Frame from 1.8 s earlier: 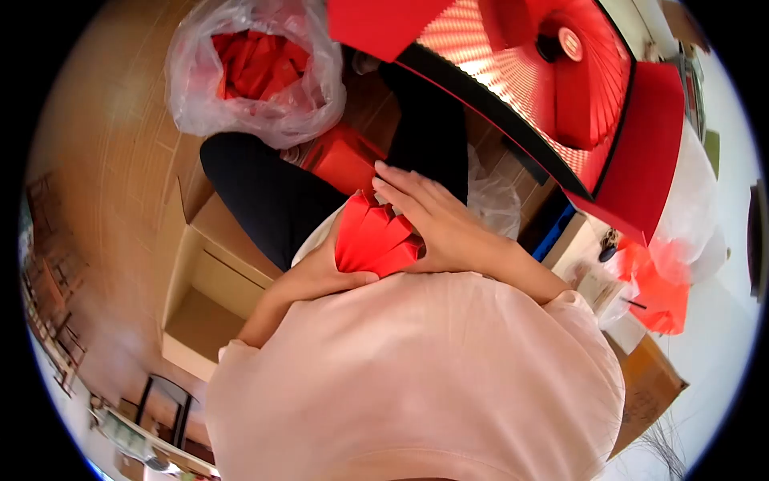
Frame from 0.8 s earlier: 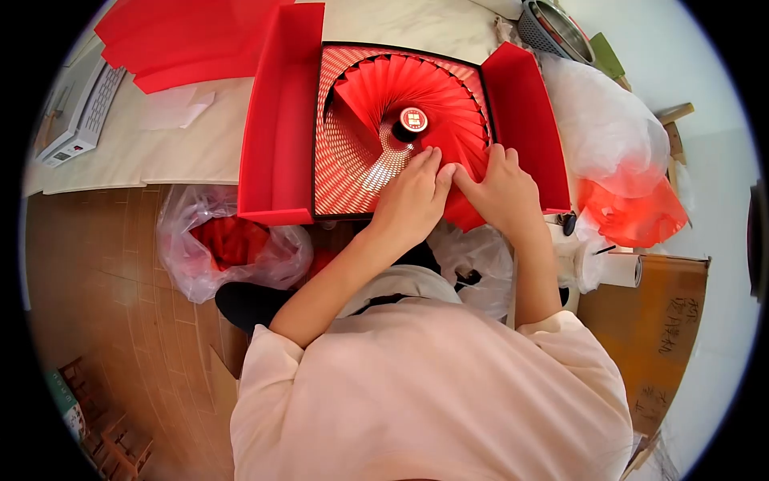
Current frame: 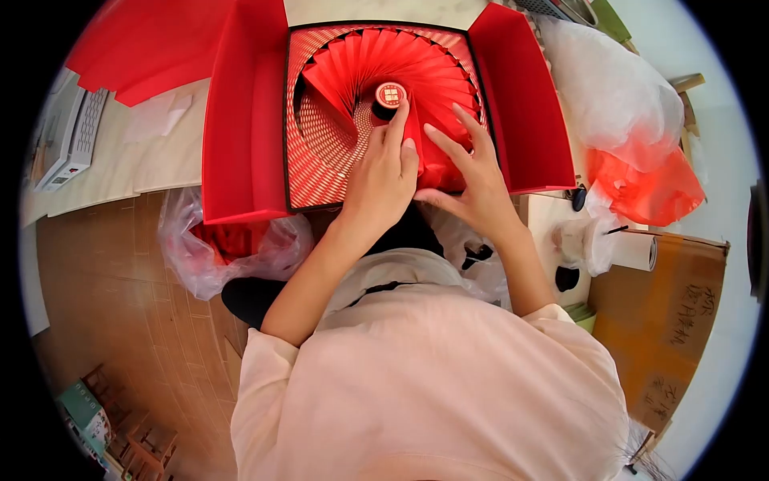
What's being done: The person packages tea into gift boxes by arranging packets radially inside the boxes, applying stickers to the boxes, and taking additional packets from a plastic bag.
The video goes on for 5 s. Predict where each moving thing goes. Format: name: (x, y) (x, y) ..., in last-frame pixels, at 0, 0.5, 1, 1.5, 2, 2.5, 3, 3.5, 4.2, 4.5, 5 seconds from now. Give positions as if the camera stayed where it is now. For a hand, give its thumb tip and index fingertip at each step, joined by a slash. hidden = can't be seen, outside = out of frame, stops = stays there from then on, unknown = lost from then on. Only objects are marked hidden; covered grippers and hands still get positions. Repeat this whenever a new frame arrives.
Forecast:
bunch of red tea packets: (435, 154) (425, 148) (427, 146) (423, 146) (391, 164) (375, 191) hidden hidden hidden hidden hidden
clear plastic bag of red tea packets: (232, 244) (232, 244) (232, 244) (232, 244) (232, 244) (232, 244) (232, 244) (216, 237) (199, 247) (207, 243) (239, 242)
left hand: (412, 144)/(401, 102) (406, 126)/(396, 104) (427, 181)/(421, 123) (432, 177)/(403, 120) (342, 213)/(343, 194) (336, 281)/(338, 269) (235, 276)/(232, 267) (168, 272)/(174, 267) (158, 280)/(160, 272) (158, 285)/(162, 279) (206, 269)/(205, 276)
right hand: (420, 195)/(432, 129) (410, 179)/(422, 124) (435, 173)/(441, 127) (423, 127)/(421, 89) (384, 121)/(393, 82) (357, 104)/(325, 69) (236, 289)/(224, 294) (166, 223)/(161, 215) (184, 252)/(186, 243) (240, 258)/(237, 239) (232, 263)/(228, 251)

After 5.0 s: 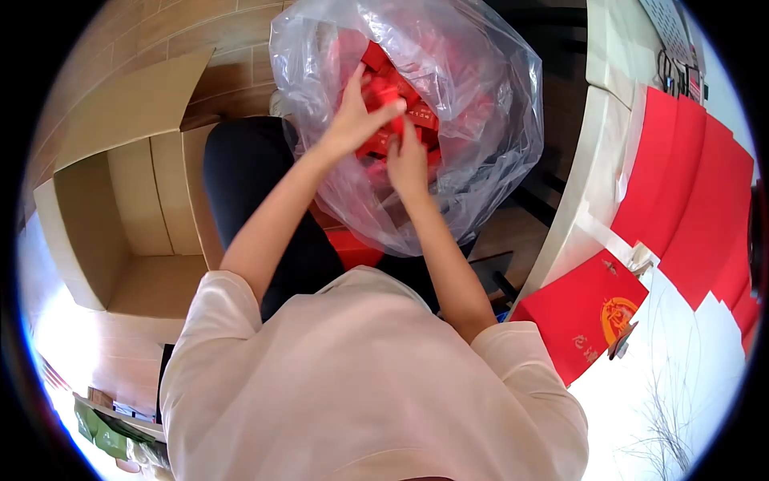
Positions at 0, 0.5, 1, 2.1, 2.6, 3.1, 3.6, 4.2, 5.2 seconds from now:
bunch of red tea packets: (384, 102) (315, 151) (331, 147) (338, 136) (335, 131) (353, 136) (390, 345) (464, 383) (516, 418)
left hand: (395, 101)/(365, 73) (318, 126)/(322, 132) (312, 115)/(341, 124) (350, 122)/(344, 116) (355, 129)/(317, 114) (366, 137)/(337, 122) (372, 371)/(397, 320) (485, 371)/(446, 366) (544, 409)/(549, 404)
right hand: (392, 137)/(404, 124) (355, 110)/(371, 87) (409, 123)/(400, 120) (378, 151)/(393, 146) (401, 147)/(417, 145) (366, 168)/(381, 138) (382, 363)/(408, 345) (471, 401)/(455, 368) (509, 432)/(525, 402)

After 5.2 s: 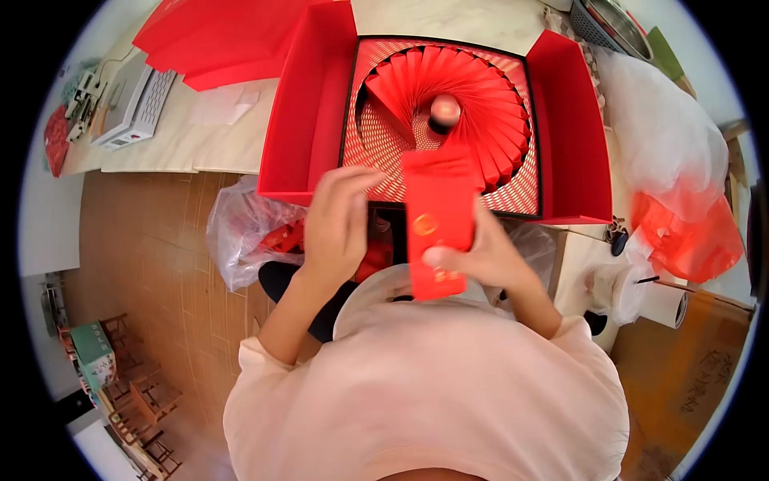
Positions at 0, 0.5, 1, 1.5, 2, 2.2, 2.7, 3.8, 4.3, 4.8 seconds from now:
bunch of red tea packets: (439, 222) (485, 179) (430, 186) (409, 177) (423, 173) (409, 174) (417, 162) (413, 149) (414, 147) (403, 143)
left hand: (363, 194)/(376, 174) (379, 130)/(440, 71) (417, 127)/(445, 66) (387, 155)/(391, 130) (433, 209)/(402, 138) (424, 200)/(393, 145) (403, 118)/(412, 121) (401, 126)/(396, 112) (410, 139)/(389, 109) (371, 116)/(384, 104)
right hand: (425, 256)/(437, 191) (475, 182)/(490, 160) (400, 175)/(462, 170) (416, 140)/(444, 144) (442, 147)/(445, 149) (430, 172)/(431, 160) (408, 201)/(441, 152) (407, 181)/(410, 132) (416, 184)/(430, 126) (398, 175)/(408, 124)

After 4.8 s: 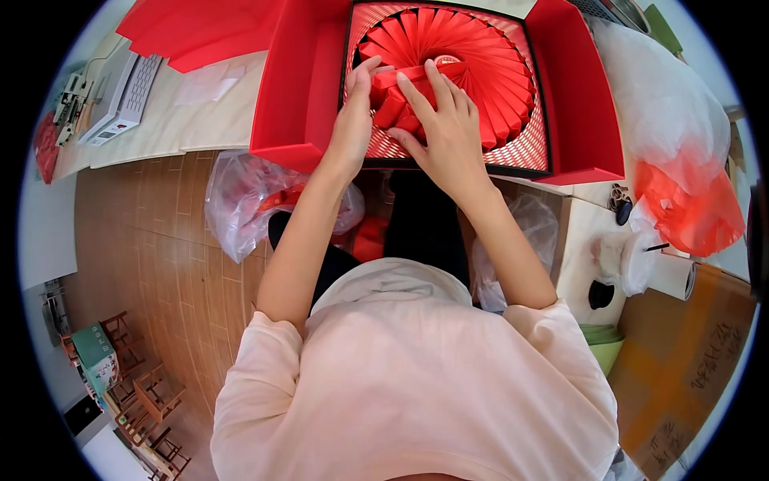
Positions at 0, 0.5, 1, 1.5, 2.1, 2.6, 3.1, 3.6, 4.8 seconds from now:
bunch of red tea packets: (399, 99) (392, 97) (389, 100) (384, 101) (385, 101) (410, 111) (415, 109) (418, 108) (407, 109)
left hand: (364, 70)/(377, 62) (366, 103)/(368, 81) (365, 105)/(369, 82) (359, 110)/(370, 83) (363, 109)/(373, 85) (427, 113)/(417, 78) (424, 78)/(412, 92) (425, 79)/(414, 89) (419, 115)/(399, 77)
right hand: (395, 133)/(405, 77) (389, 117)/(400, 61) (396, 112)/(383, 73) (394, 114)/(393, 69) (389, 111)/(394, 75) (434, 103)/(441, 69) (440, 101)/(451, 75) (449, 102)/(453, 71) (425, 165)/(432, 116)

